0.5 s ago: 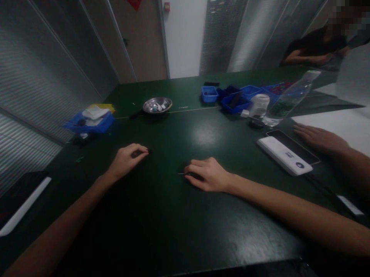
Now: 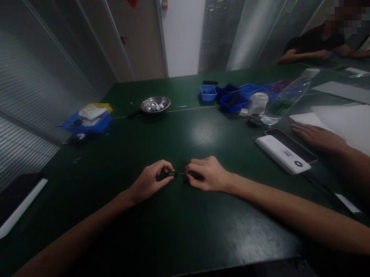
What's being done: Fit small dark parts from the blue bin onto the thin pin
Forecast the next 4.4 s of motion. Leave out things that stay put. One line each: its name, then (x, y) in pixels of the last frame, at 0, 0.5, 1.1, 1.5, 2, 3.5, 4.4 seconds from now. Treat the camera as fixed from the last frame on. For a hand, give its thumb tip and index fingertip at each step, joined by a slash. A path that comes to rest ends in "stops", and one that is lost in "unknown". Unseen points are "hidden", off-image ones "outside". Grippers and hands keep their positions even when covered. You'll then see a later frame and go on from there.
small dark part: (173, 174) (174, 176) (174, 177) (175, 177) (173, 177) (109, 145) (109, 145)
left hand: (171, 178)/(172, 172) (172, 180)/(174, 172) (174, 180)/(177, 168) (176, 183)/(179, 172) (175, 182)/(180, 166) (104, 150)/(98, 151) (102, 144)/(98, 141)
right hand: (190, 177)/(188, 174) (189, 180)/(186, 177) (189, 179)/(186, 176) (184, 181)/(182, 176) (187, 180)/(187, 178) stops

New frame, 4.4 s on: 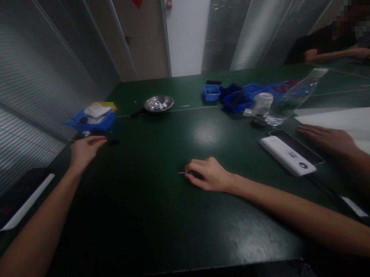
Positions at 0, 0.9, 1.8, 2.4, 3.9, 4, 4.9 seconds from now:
small dark part: (113, 142) (113, 142) (124, 143) (131, 143) (176, 176) (176, 177) (161, 166)
left hand: (107, 142)/(103, 138) (113, 143)/(109, 140) (117, 147)/(114, 143) (131, 146)/(130, 143) (175, 183)/(182, 173) (176, 183)/(182, 173) (155, 167)/(164, 153)

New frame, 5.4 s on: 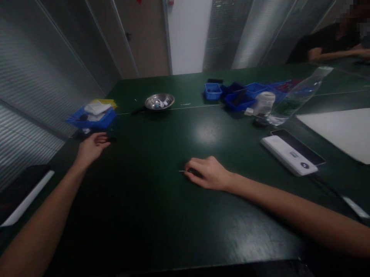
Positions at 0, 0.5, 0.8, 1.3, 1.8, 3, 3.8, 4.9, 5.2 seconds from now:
small dark part: (113, 140) (113, 140) (113, 140) (113, 140) (113, 140) (115, 140) (172, 168) (176, 176) (177, 174)
left hand: (110, 143)/(105, 136) (103, 144)/(100, 143) (102, 144)/(101, 143) (111, 140)/(109, 137) (112, 141)/(112, 138) (113, 141)/(112, 141) (170, 172)/(171, 165) (175, 179)/(178, 176) (176, 177)/(179, 175)

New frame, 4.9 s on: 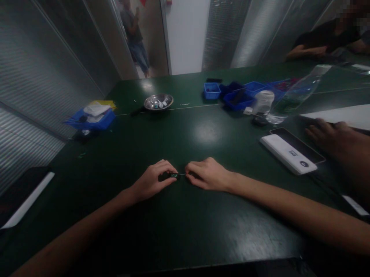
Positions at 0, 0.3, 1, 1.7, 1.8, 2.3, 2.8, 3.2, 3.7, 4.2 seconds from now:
small dark part: (175, 176) (176, 175) (176, 177) (175, 175) (175, 175) (170, 173) (113, 142) (108, 142) stops
left hand: (175, 180)/(177, 177) (175, 177)/(178, 175) (177, 181)/(181, 177) (176, 180)/(182, 177) (175, 180)/(181, 177) (163, 174)/(173, 173) (111, 145)/(112, 140) (100, 149)/(97, 150) (99, 143)/(97, 140) unknown

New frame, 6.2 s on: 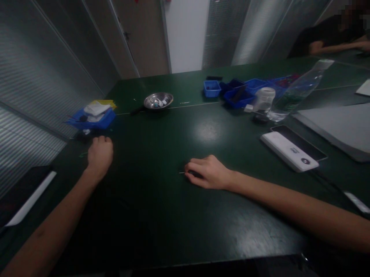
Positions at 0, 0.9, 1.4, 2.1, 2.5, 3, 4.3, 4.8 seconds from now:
small dark part: hidden hidden (111, 140) (155, 151) (174, 171) stops
thin metal pin: (182, 172) (182, 173) (182, 173) (182, 168) (184, 170) (184, 171) (184, 170) (185, 162)
left hand: (112, 145)/(112, 144) (113, 143)/(112, 140) (112, 143)/(111, 140) (151, 155)/(155, 153) (174, 177)/(176, 169) (173, 175)/(177, 168) (172, 175)/(178, 160) (172, 175)/(179, 160)
right hand: (189, 177)/(188, 173) (189, 178)/(188, 174) (189, 177)/(188, 174) (189, 173)/(188, 170) (191, 174)/(189, 172) (192, 174)/(190, 172) (192, 174)/(191, 172) (191, 166)/(190, 164)

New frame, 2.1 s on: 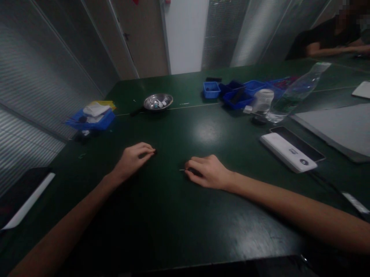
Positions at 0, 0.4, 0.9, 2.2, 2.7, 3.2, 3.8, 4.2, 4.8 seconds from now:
small dark part: (155, 152) (174, 172) (176, 171) (176, 172) (175, 173) (172, 167) (109, 141) (105, 142) (104, 144)
thin metal pin: (182, 169) (183, 172) (183, 172) (184, 171) (184, 163) stops
left hand: (151, 156)/(155, 155) (174, 178)/(176, 171) (173, 177)/(177, 170) (172, 176)/(178, 161) (172, 177)/(179, 161) (166, 172)/(174, 166) (109, 145)/(109, 140) (97, 148)/(104, 139) (98, 146)/(95, 145)
right hand: (189, 174)/(187, 171) (191, 175)/(189, 173) (192, 175)/(190, 174) (192, 175)/(191, 173) (191, 167)/(189, 165) stops

